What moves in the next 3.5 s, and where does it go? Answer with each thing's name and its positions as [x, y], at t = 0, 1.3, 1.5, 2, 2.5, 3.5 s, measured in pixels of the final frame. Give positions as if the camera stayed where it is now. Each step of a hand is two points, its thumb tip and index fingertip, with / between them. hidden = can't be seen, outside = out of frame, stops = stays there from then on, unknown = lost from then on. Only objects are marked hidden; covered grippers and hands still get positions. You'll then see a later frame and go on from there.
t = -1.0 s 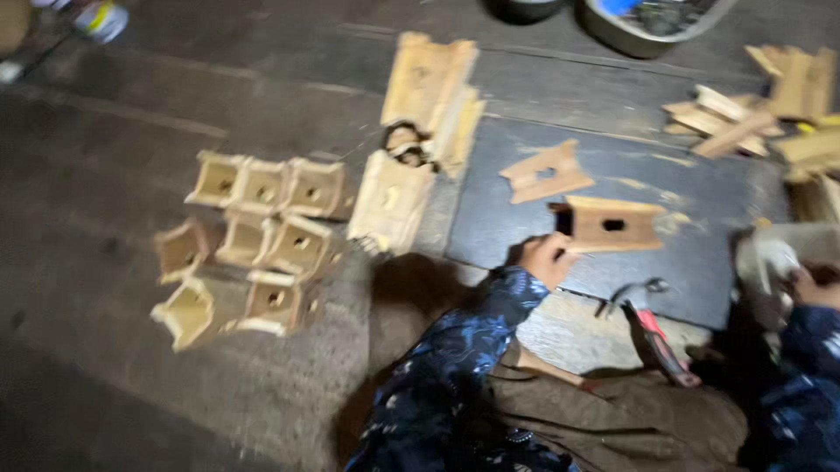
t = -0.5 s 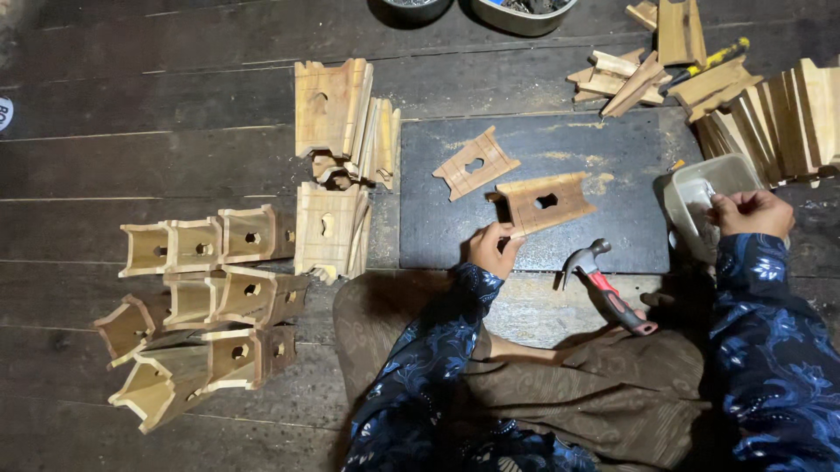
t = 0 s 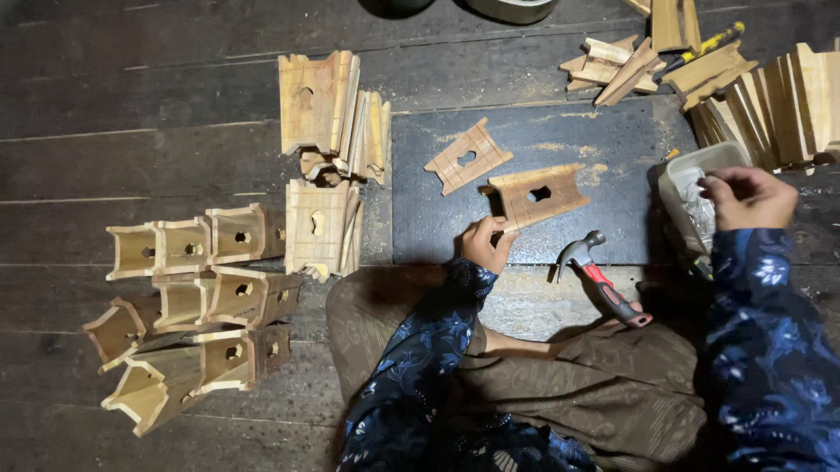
claw hammer with red and black handle: [595, 275] hidden hidden hidden [606, 244] [582, 242]
right hand: [702, 178]/[706, 175] [533, 217]/[537, 221] [528, 216]/[534, 221] [567, 254]/[573, 227] [603, 266]/[605, 237] [573, 257]/[591, 226]

